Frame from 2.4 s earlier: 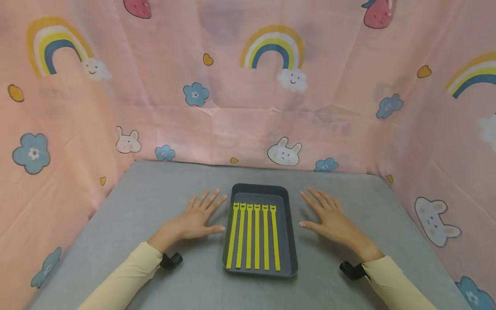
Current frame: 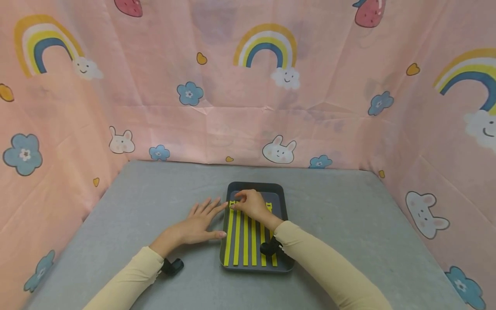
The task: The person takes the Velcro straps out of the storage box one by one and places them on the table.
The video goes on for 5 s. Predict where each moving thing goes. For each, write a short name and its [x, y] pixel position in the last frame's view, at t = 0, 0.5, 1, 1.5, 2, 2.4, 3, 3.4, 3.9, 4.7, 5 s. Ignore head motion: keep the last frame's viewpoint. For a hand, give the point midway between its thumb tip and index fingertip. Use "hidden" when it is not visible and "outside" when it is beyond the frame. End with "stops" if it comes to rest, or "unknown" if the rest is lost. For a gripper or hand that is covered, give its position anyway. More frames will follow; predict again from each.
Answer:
yellow Velcro strap: [229, 233] [229, 233] [229, 233] [230, 235] [229, 234] [231, 234] [233, 227] [234, 219] [236, 212] [267, 202] [288, 203]
right hand: [240, 201] [239, 202] [238, 203] [237, 205] [236, 202] [238, 199] [242, 190] [242, 185] [247, 178] [280, 170] [301, 170]

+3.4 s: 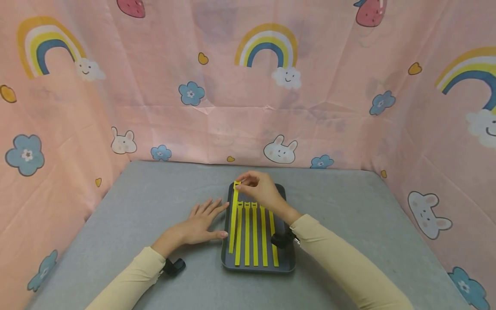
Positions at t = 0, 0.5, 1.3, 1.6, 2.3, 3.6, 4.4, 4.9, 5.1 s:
yellow Velcro strap: [235, 218] [236, 210] [268, 201] [289, 201] [311, 213] [308, 228] [306, 228] [302, 232] [301, 233]
right hand: [243, 185] [248, 178] [281, 169] [302, 169] [321, 180] [313, 193] [308, 193] [304, 198] [304, 199]

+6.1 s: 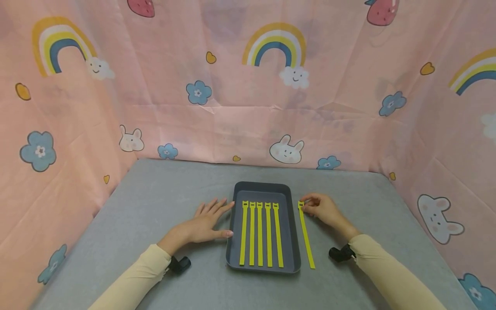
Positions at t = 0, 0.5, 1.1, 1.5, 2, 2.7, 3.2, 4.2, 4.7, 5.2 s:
right hand: [307, 204] [307, 205] [307, 206] [307, 205] [310, 197] [298, 186] [279, 187] [256, 196] [253, 200] [251, 202]

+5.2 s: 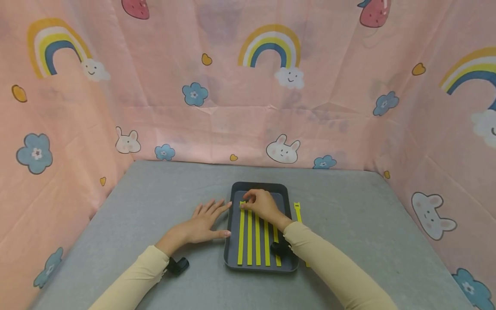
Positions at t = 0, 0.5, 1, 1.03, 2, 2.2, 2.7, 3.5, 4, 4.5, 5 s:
yellow Velcro strap: [241, 232] [241, 232] [241, 232] [241, 232] [241, 233] [240, 233] [239, 233] [241, 226] [243, 215] [247, 209] [258, 203]
right hand: [249, 202] [248, 203] [248, 204] [248, 204] [247, 205] [247, 204] [246, 203] [248, 194] [251, 183] [256, 178] [265, 171]

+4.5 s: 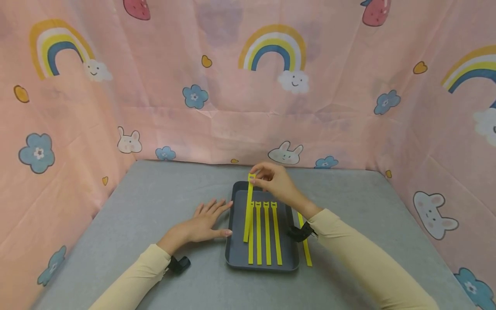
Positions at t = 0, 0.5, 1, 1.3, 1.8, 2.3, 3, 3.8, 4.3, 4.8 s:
yellow Velcro strap: [249, 208] [260, 202] [277, 203] [291, 205] [313, 213] [325, 226] [320, 234] [315, 234] [312, 232] [311, 232]
right hand: [257, 177] [267, 170] [286, 168] [300, 170] [321, 176] [327, 189] [320, 200] [314, 203] stops

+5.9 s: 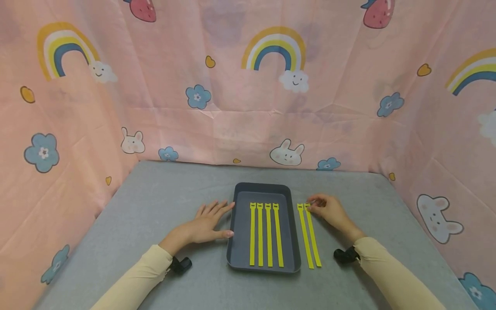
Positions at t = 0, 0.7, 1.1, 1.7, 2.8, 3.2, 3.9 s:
right hand: [314, 204] [316, 180] [305, 186] [282, 191] [262, 194] [261, 198] [259, 203]

